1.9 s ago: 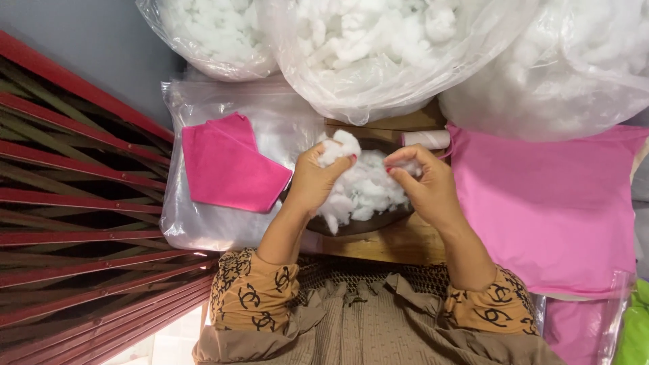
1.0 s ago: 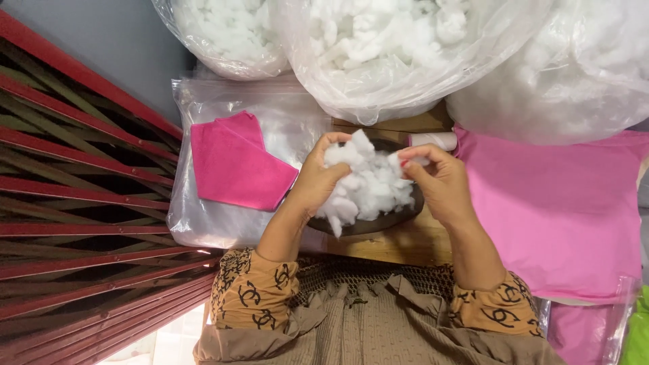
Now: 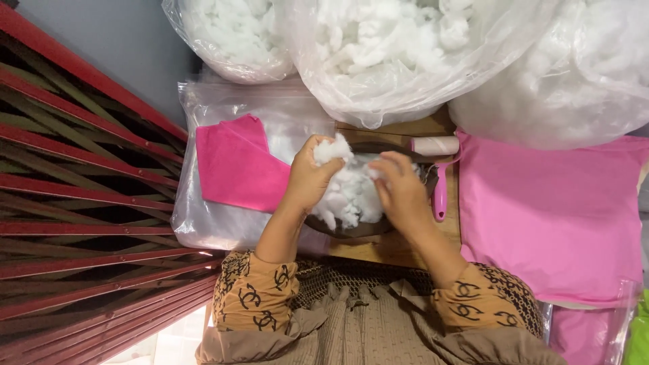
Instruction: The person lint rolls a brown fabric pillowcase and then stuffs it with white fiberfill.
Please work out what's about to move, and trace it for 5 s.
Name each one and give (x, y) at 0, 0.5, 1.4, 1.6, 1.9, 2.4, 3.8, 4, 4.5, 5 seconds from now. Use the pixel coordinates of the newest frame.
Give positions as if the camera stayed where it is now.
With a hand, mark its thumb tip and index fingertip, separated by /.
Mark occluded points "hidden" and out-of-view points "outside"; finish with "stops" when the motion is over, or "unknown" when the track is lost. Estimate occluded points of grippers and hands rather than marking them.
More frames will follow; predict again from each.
white fiberfill clump: (347, 187) (359, 180) (378, 184) (378, 189) (371, 189) (368, 186) (372, 185) (365, 181) (372, 187) (368, 188)
left hand: (341, 163)/(336, 146) (351, 154)/(341, 144) (357, 178)/(370, 149) (380, 195)/(387, 157) (377, 183)/(376, 160) (345, 172)/(351, 157) (376, 175)/(372, 153) (386, 193)/(381, 161) (347, 167)/(341, 144) (347, 168)/(343, 154)
right hand: (374, 179)/(372, 165) (380, 179)/(379, 157) (419, 161)/(425, 153) (391, 167)/(399, 162) (394, 162)/(395, 159) (405, 190)/(403, 154) (393, 171)/(398, 158) (380, 184)/(378, 175) (421, 166)/(426, 149) (398, 174)/(399, 163)

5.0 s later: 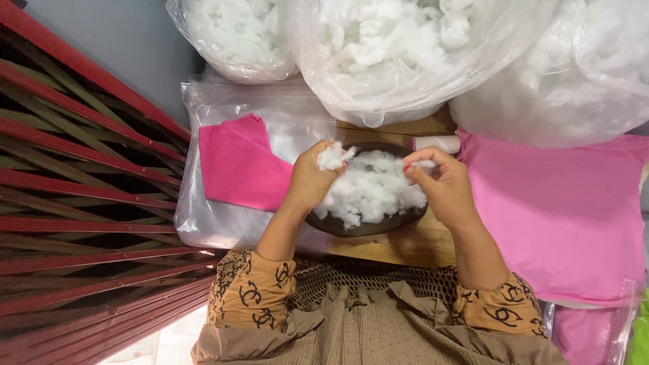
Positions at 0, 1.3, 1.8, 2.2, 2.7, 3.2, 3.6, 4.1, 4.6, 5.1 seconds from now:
white fiberfill clump: (369, 187) (382, 180) (373, 179) (370, 184) (364, 186) (374, 185) (362, 186) (362, 182) (365, 180) (375, 183)
left hand: (349, 168)/(344, 153) (337, 159)/(338, 143) (360, 172)/(359, 164) (338, 191)/(340, 174) (351, 178)/(345, 149) (339, 171)/(338, 164) (350, 162)/(339, 142) (350, 157)/(356, 148) (343, 151)/(344, 147) (351, 156)/(345, 151)
right hand: (399, 173)/(401, 162) (427, 165)/(436, 152) (399, 173)/(404, 165) (398, 164)/(401, 159) (386, 177)/(379, 152) (419, 165)/(421, 140) (367, 188)/(357, 174) (366, 190)/(368, 168) (395, 178)/(402, 148) (404, 179)/(406, 169)

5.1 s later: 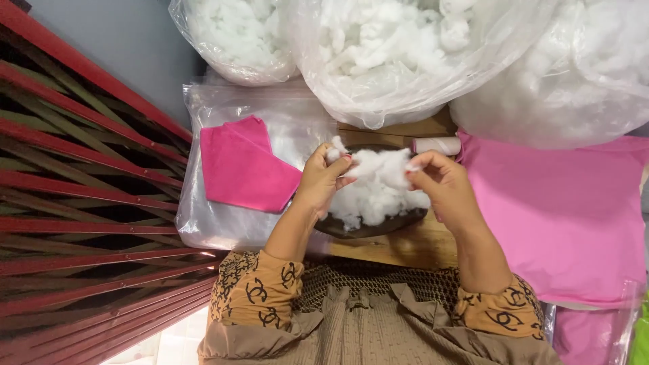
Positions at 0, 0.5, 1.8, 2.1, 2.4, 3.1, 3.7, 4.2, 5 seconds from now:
white fiberfill clump: (375, 185) (376, 185) (356, 188) (361, 185) (373, 188) (371, 189) (366, 187) (377, 181) (368, 185)
left hand: (352, 157)/(345, 153) (365, 194)/(369, 154) (344, 176)/(351, 168) (338, 181)/(349, 167) (345, 190)/(351, 166) (354, 184)/(352, 176) (343, 210)/(350, 185) (326, 206)/(335, 188) (356, 202)/(356, 176)
right hand: (405, 181)/(406, 171) (395, 167)/(398, 164) (369, 189)/(367, 169) (378, 187)/(376, 178) (390, 189)/(390, 165) (389, 197)/(379, 171) (381, 210)/(370, 184) (351, 207)/(346, 196) (371, 192)/(372, 168)

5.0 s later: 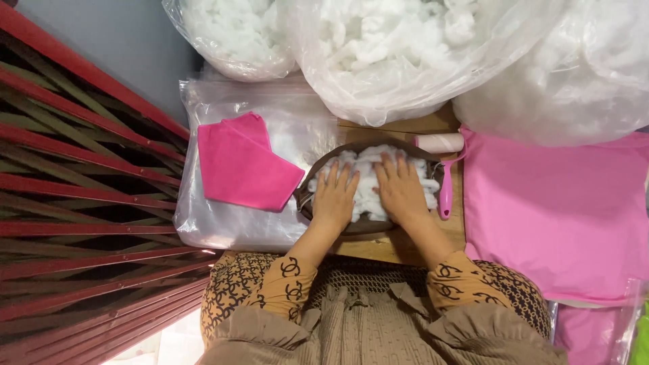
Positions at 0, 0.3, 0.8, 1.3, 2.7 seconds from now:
white fiberfill clump: (369, 182) (374, 181) (384, 179) (377, 180) (371, 179)
left hand: (357, 199)/(357, 173) (363, 202)/(360, 173) (364, 191)/(365, 193) (352, 190)/(348, 182) (367, 212)/(357, 174)
right hand: (373, 189)/(374, 164) (386, 186)/(381, 159) (423, 197)/(428, 184) (405, 188)/(400, 175) (370, 192)/(375, 165)

